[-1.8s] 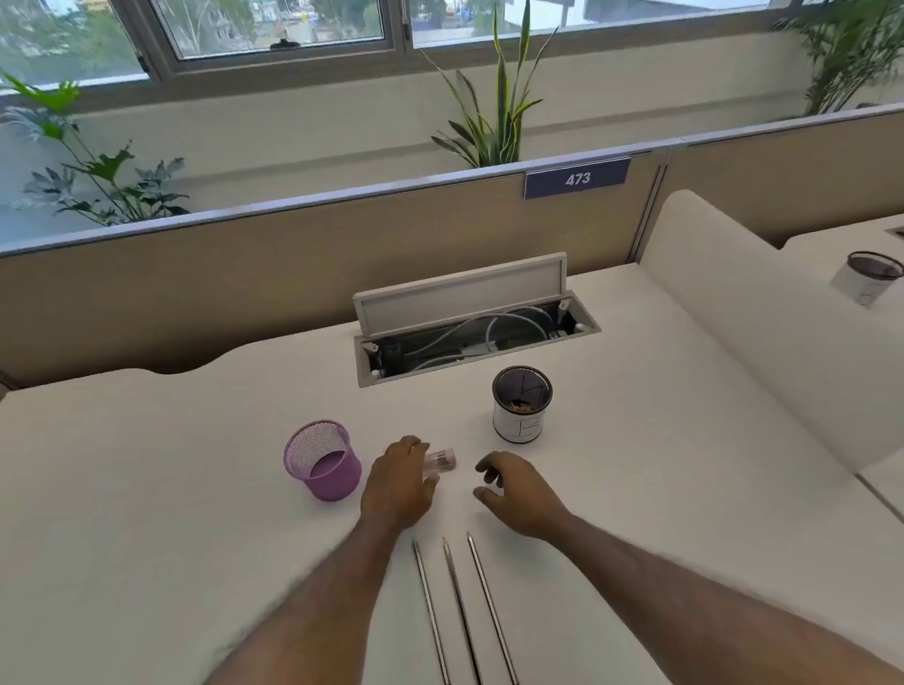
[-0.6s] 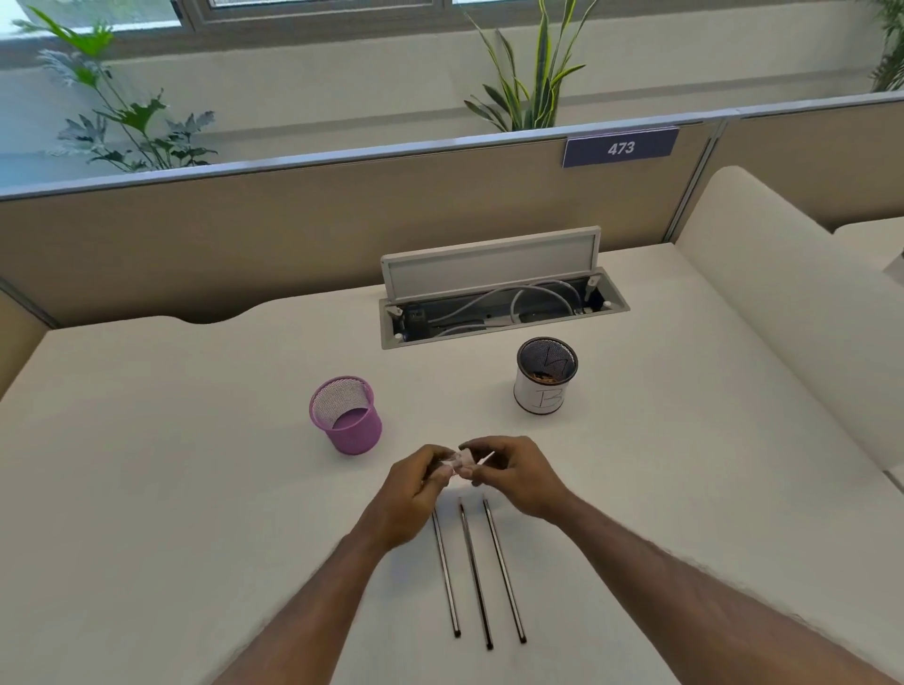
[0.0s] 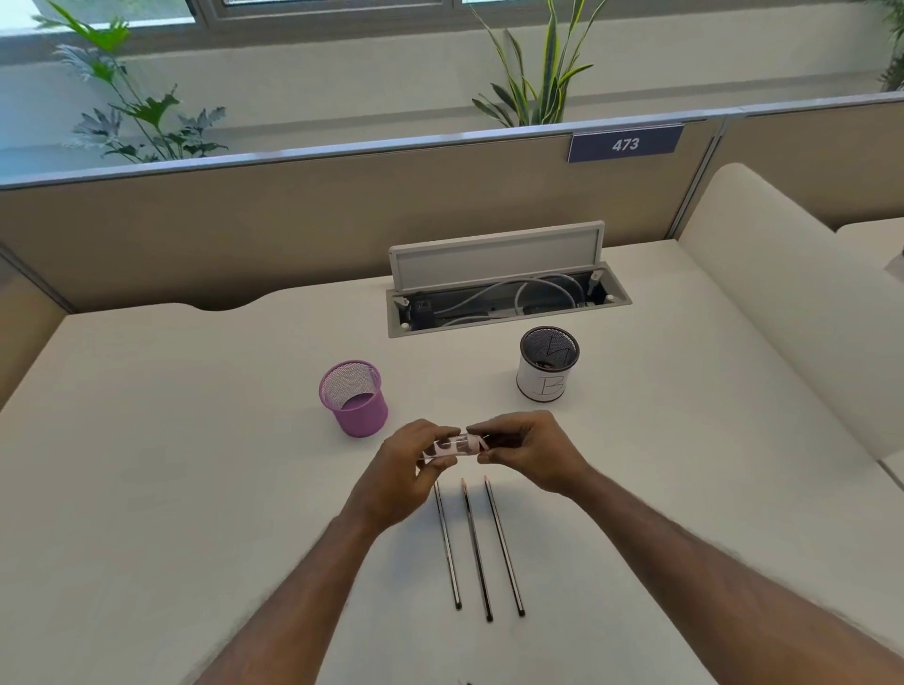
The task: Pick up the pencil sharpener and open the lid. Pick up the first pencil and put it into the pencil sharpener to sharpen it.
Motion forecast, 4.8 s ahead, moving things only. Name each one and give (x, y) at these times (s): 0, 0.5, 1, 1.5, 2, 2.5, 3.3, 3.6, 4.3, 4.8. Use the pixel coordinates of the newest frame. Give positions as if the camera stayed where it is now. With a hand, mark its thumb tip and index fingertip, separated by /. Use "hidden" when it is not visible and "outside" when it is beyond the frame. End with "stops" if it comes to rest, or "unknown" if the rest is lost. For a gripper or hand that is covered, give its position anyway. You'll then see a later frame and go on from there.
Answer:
clear pencil sharpener with pink lid: (455, 445) (447, 459) (444, 446) (419, 451) (402, 446) (410, 444) (417, 446) stops
dark striped pencil: (504, 547) (504, 547) (504, 547) (505, 548) (516, 526) (507, 476) (511, 460) (510, 462) (512, 458) (518, 465)
left hand: (453, 459)/(459, 432) (448, 468)/(457, 441) (449, 460)/(438, 438) (426, 463)/(414, 446) (402, 447)/(399, 434) (406, 444)/(410, 432) (417, 450)/(416, 434) (417, 450)/(416, 432) (419, 450)/(417, 434) (426, 451)/(424, 434)
right hand: (483, 462)/(471, 430) (476, 463)/(471, 444) (478, 445)/(479, 408) (489, 515)/(507, 513) (500, 506)/(505, 509) (479, 471)/(473, 466) (477, 462)/(475, 454) (474, 461)/(472, 455) stops

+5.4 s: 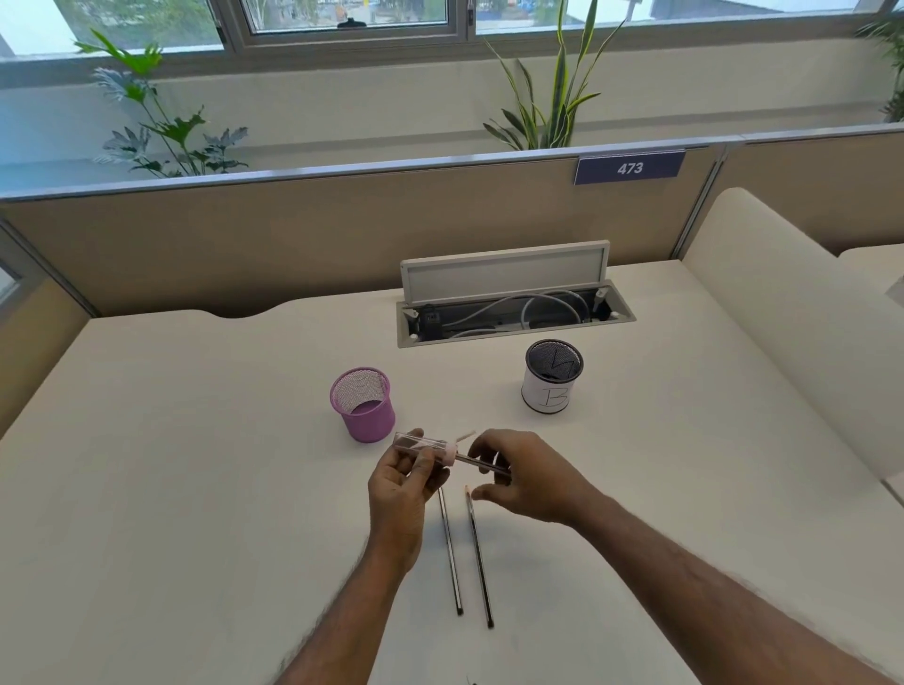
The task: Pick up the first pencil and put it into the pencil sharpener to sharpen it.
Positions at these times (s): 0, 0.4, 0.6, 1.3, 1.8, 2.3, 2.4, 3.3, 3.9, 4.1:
left hand: (425, 452)/(425, 431) (425, 458)/(423, 440) (427, 457)/(426, 440) (423, 454)/(427, 447) (421, 455)/(423, 442) (425, 452)/(426, 434) (425, 451)/(425, 432) (425, 452)/(406, 427) (427, 448)/(403, 436) (427, 446)/(402, 437)
right hand: (470, 490)/(474, 460) (474, 471)/(475, 464) (473, 467)/(476, 472) (476, 478)/(483, 467) (472, 471)/(475, 479) (477, 464)/(482, 477) (476, 467)/(480, 486) (477, 473)/(492, 481) (478, 470)/(488, 468) (479, 470)/(485, 466)

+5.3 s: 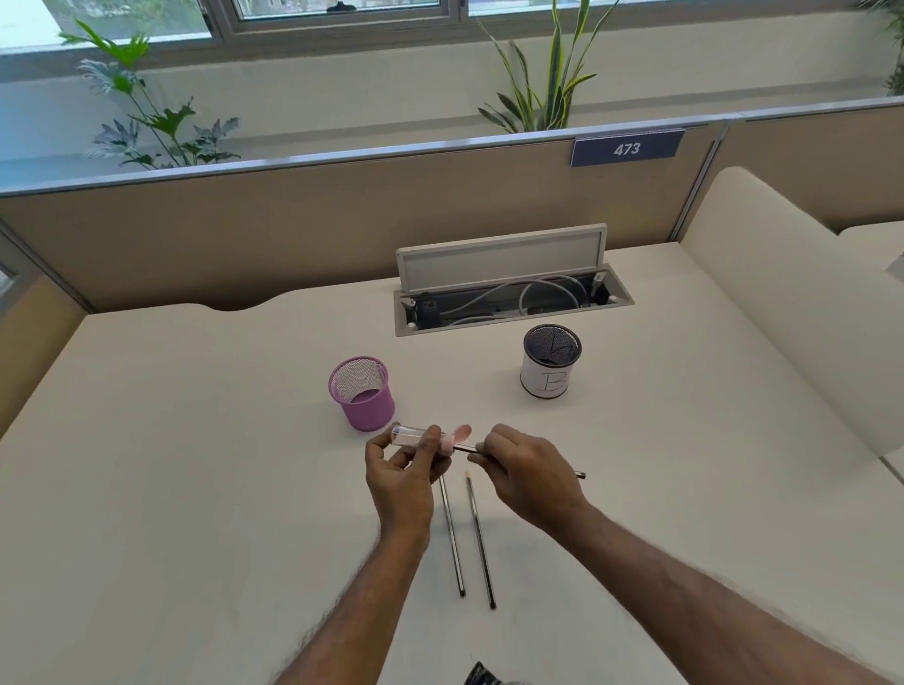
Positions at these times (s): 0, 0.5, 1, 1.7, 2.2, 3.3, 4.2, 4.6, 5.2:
dark striped pencil: (511, 460) (507, 467) (508, 461) (511, 469) (515, 463) (523, 478) (531, 474) (522, 474) (519, 474)
left hand: (432, 431)/(405, 427) (440, 444)/(415, 415) (438, 430)/(412, 423) (441, 444)/(421, 415) (442, 433)/(420, 420) (440, 440)/(423, 407) (425, 435)/(405, 422) (429, 435)/(418, 425) (434, 442)/(407, 426)
right hand: (476, 450)/(492, 459) (474, 460)/(492, 470) (473, 463)/(484, 455) (476, 461)/(489, 474) (476, 462)/(495, 461) (480, 461)/(484, 478) (496, 463)/(499, 478) (490, 456)/(486, 472) (487, 459)/(486, 475)

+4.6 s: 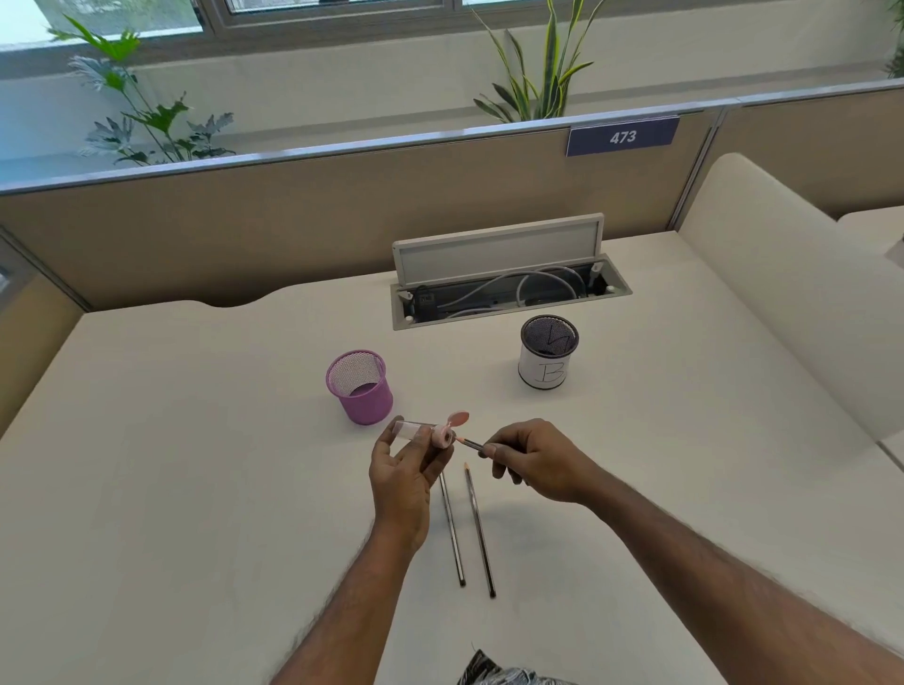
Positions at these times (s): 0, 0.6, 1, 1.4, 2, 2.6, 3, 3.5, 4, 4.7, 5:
clear pencil sharpener with pink lid: (425, 432) (429, 434) (431, 435) (432, 431) (435, 432) (440, 434) (440, 434) (440, 435) (443, 438) (405, 445) (408, 454)
dark striped pencil: (520, 463) (516, 464) (522, 449) (521, 452) (517, 456) (520, 459) (519, 460) (518, 461) (520, 468) (545, 482) (536, 502)
left hand: (427, 426)/(416, 417) (432, 433)/(405, 418) (441, 437)/(428, 424) (442, 436)/(436, 422) (446, 438)/(437, 422) (452, 440)/(446, 425) (452, 437)/(445, 421) (451, 440)/(444, 425) (450, 447)/(444, 424) (412, 449)/(404, 432) (418, 458)/(411, 444)
right hand: (487, 446)/(484, 462) (485, 449)/(484, 465) (481, 453)/(484, 445) (478, 446)/(478, 446) (478, 457)/(485, 444) (485, 450)/(491, 460) (482, 464)/(489, 451) (485, 451)/(489, 459) (487, 450)/(486, 469) (511, 455)/(508, 461) (516, 471)/(516, 469)

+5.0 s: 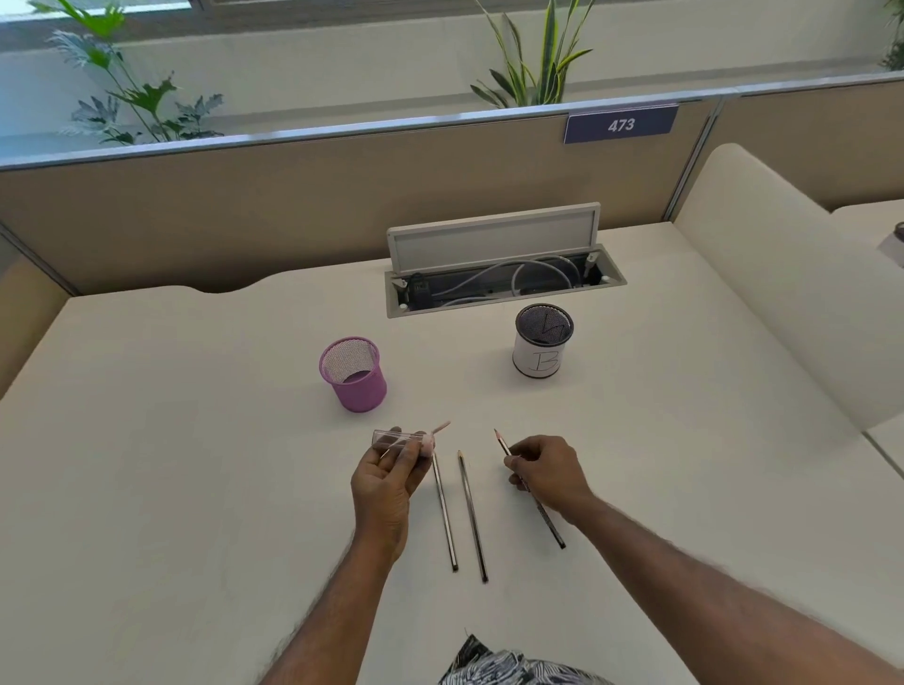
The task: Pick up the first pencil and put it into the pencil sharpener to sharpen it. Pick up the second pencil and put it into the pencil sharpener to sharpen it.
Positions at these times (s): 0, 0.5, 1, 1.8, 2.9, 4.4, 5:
clear pencil sharpener with pink lid: (403, 441) (402, 445) (401, 446) (407, 443) (413, 434) (418, 425) (421, 429)
dark striped pencil: (472, 517) (472, 517) (472, 517) (500, 472) (508, 457) stops
left hand: (413, 445)/(406, 432) (412, 450)/(409, 440) (410, 448)/(409, 439) (414, 443)/(388, 428) (413, 430)/(394, 414) (421, 422)/(401, 406) (433, 422)/(404, 415)
right hand: (510, 459)/(510, 457) (503, 468)/(511, 469) (479, 484)/(498, 489) (496, 479)/(492, 472) (507, 466)/(503, 457) (490, 459)/(492, 464) (493, 469)/(500, 461)

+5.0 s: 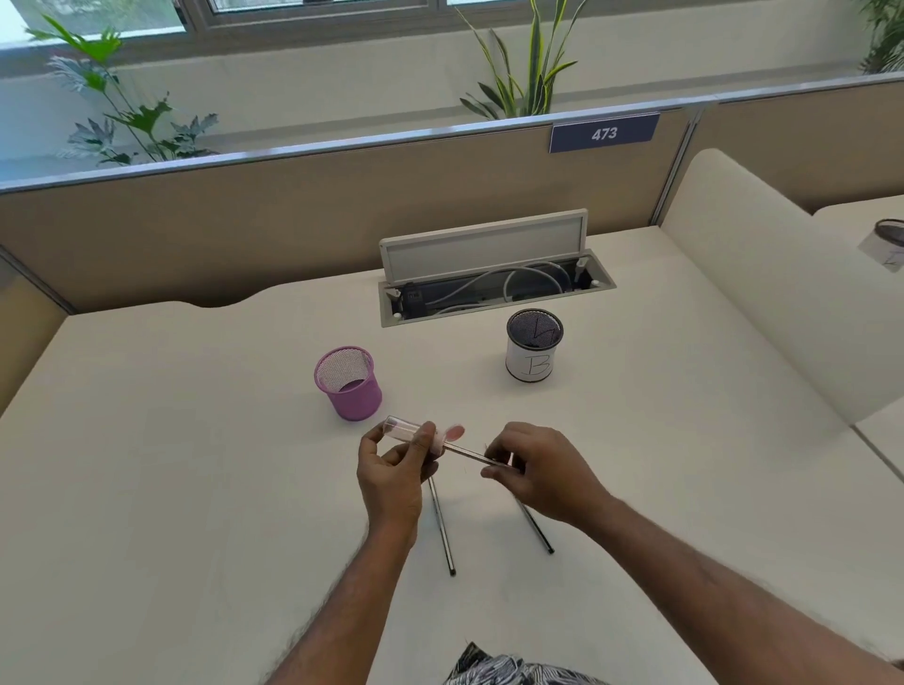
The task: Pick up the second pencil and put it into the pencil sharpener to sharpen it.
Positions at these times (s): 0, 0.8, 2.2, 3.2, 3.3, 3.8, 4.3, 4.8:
clear pencil sharpener with pink lid: (414, 434) (425, 431) (430, 435) (433, 430) (435, 427) stops
dark striped pencil: (500, 465) (501, 469) (509, 468) (521, 462) (517, 461) (514, 469) (512, 463) (528, 478)
left hand: (425, 426)/(397, 420) (430, 433)/(413, 411) (441, 437)/(422, 422) (450, 438)/(450, 428) (451, 438)/(453, 427) (449, 434)/(448, 425) (447, 434)/(449, 427) (451, 436)/(456, 426)
right hand: (485, 471)/(492, 462) (484, 465)/(492, 475) (477, 482)/(498, 474) (481, 449)/(483, 453) (481, 450)/(483, 460) (475, 472)/(488, 458) (475, 451)/(480, 451) (476, 454)/(482, 466)

